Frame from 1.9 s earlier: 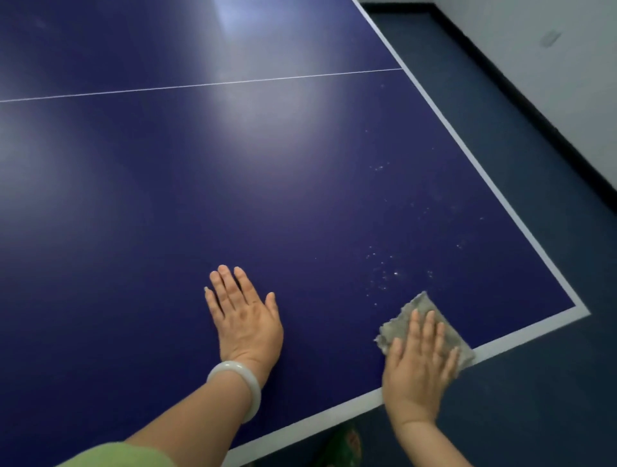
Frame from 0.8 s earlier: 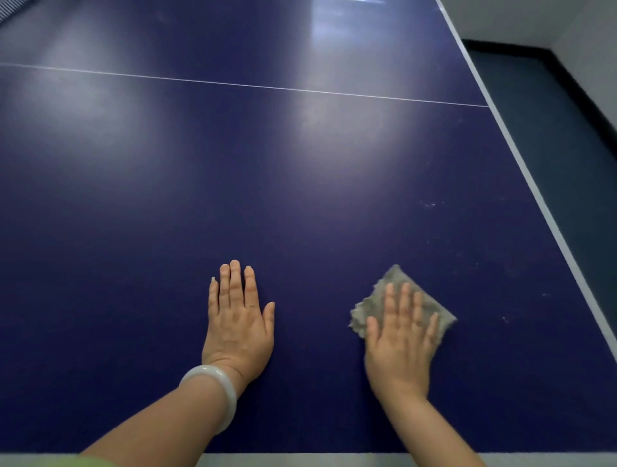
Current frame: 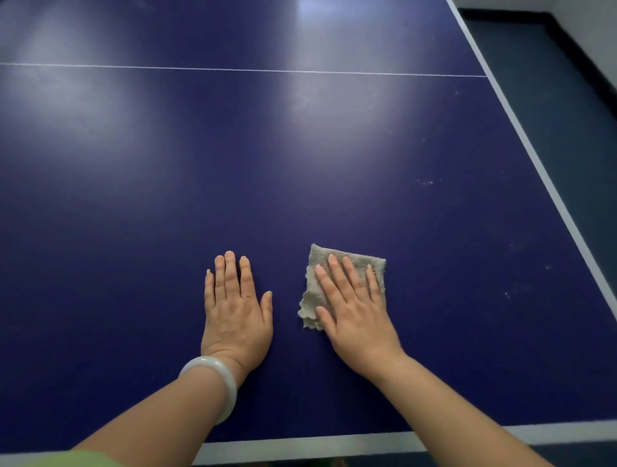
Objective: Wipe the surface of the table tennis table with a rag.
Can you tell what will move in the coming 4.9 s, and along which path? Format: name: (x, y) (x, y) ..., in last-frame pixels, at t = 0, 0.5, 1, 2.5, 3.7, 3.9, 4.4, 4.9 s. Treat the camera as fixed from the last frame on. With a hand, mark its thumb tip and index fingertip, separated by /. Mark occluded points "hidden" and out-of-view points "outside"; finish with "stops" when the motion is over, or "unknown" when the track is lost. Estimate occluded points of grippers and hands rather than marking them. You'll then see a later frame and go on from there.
gray cleaning rag: (343, 291) (338, 340) (423, 375) (559, 251) (579, 299) (495, 345) (565, 291) (535, 239)
left hand: (266, 291)/(238, 259) (264, 290)/(236, 260) (264, 288)/(241, 257) (394, 296)/(353, 271) (393, 296)/(352, 272) (392, 296)/(351, 273) (394, 297)/(351, 272) (393, 299)/(348, 281)
right hand: (320, 307)/(322, 269) (312, 355)/(330, 312) (397, 382)/(408, 341) (540, 242)/(552, 219) (550, 299)/(563, 270) (473, 363)/(468, 316) (538, 290)/(549, 260) (507, 239)/(519, 214)

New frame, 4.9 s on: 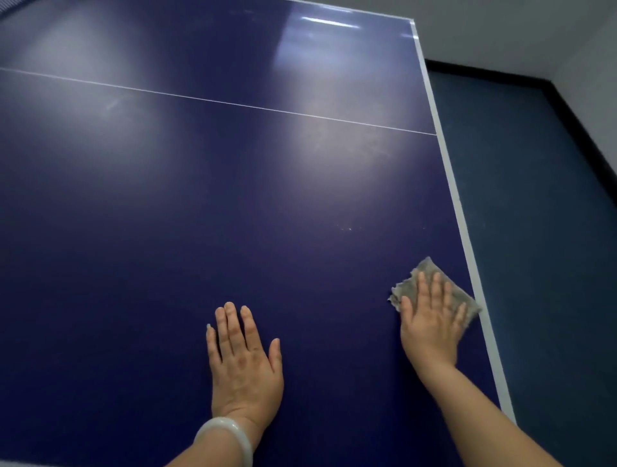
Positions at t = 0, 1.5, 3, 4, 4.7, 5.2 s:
gray cleaning rag: (434, 301) (385, 205) (339, 162) (422, 200) (408, 236) (284, 257)
left hand: (272, 342)/(238, 316) (292, 231)/(261, 214) (290, 233)/(261, 222) (292, 229)/(262, 209) (239, 280)/(218, 258) (234, 304)/(215, 281)
right hand: (407, 297)/(426, 273) (369, 212)/(367, 187) (321, 165)/(331, 145) (398, 199)/(410, 181) (385, 232)/(399, 214) (266, 271)/(261, 243)

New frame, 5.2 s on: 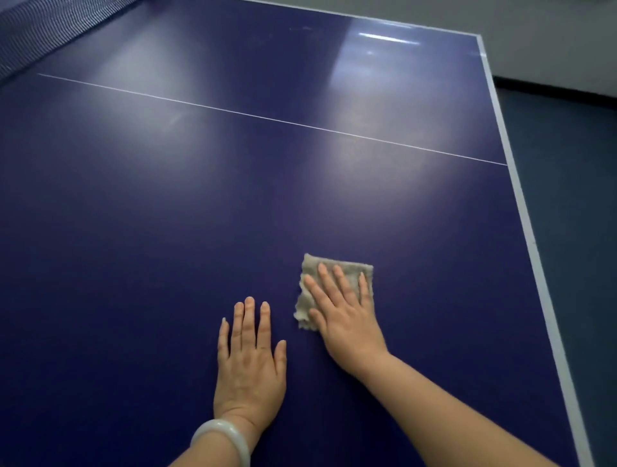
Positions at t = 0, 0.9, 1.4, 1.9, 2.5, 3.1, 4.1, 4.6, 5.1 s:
gray cleaning rag: (335, 295) (494, 369) (549, 434) (494, 344) (397, 261) (485, 430) outside outside outside
left hand: (279, 342)/(259, 312) (278, 340)/(258, 306) (279, 341)/(257, 304) (278, 343)/(258, 311) (280, 344)/(260, 314) (280, 341)/(257, 304) outside outside outside/(608, 289)
right hand: (314, 309)/(311, 277) (459, 351)/(481, 329) (517, 417)/(534, 387) (466, 338)/(477, 310) (376, 265)/(382, 240) (451, 425)/(470, 389) outside outside outside

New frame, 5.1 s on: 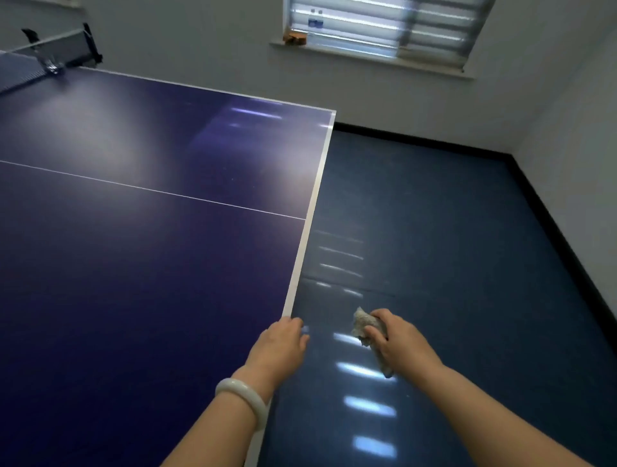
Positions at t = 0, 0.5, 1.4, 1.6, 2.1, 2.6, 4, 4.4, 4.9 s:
gray cleaning rag: (370, 334) (365, 241) (290, 199) (288, 203) (295, 181) (260, 203) (299, 162) (270, 183) (245, 187)
left hand: (307, 331)/(302, 325) (309, 268)/(300, 269) (275, 235)/(248, 232) (270, 232)/(245, 232) (269, 232)/(247, 237) (268, 234)/(245, 238) (271, 209)/(252, 224) stops
right hand: (367, 324)/(369, 316) (363, 236)/(362, 234) (296, 204)/(281, 195) (292, 207)/(273, 198) (293, 191)/(281, 184) (260, 212)/(241, 214) (292, 166)/(286, 162) (272, 190)/(254, 186) (247, 195)/(229, 191)

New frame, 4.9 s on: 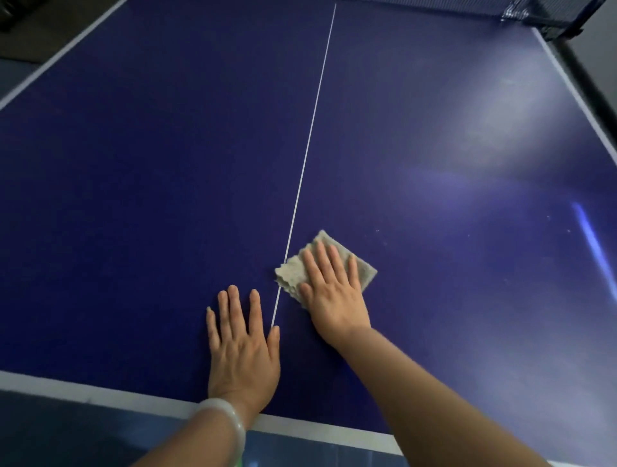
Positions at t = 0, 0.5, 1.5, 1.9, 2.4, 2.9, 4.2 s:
gray cleaning rag: (326, 272) (399, 264) (479, 388) (494, 397) (545, 424) (584, 421) outside
left hand: (272, 327)/(249, 297) (272, 326)/(248, 297) (273, 327)/(248, 293) (410, 373)/(391, 331) (430, 369)/(392, 335) (422, 367)/(394, 335) (479, 361)/(435, 328)
right hand: (304, 280)/(308, 248) (379, 260)/(399, 240) (455, 383)/(474, 348) (471, 404)/(471, 362) (523, 436)/(515, 388) (561, 431)/(553, 386) outside

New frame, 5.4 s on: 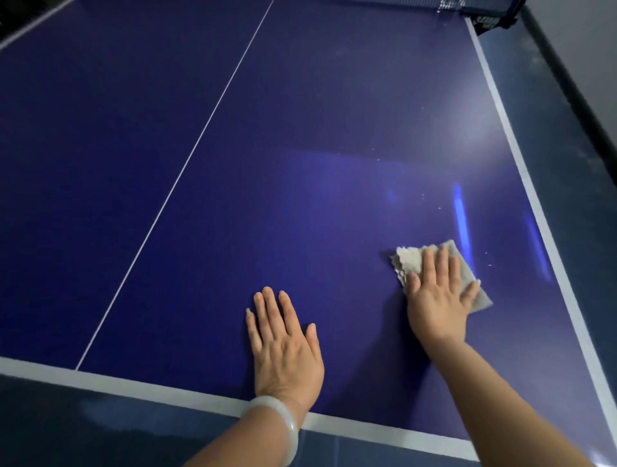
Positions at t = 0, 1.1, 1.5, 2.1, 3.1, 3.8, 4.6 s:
gray cleaning rag: (440, 280) (424, 247) (314, 215) (331, 215) (453, 302) (505, 348) (519, 244)
left hand: (309, 327)/(279, 300) (259, 241)/(241, 220) (259, 241)/(242, 224) (259, 243)/(243, 225) (325, 283)/(316, 254) (392, 309)/(360, 281) (391, 307)/(360, 278)
right hand: (419, 274)/(432, 252) (404, 240)/(421, 219) (297, 222)/(301, 201) (313, 219)/(325, 197) (429, 298)/(444, 272) (484, 356)/(482, 317) (501, 242)/(505, 221)

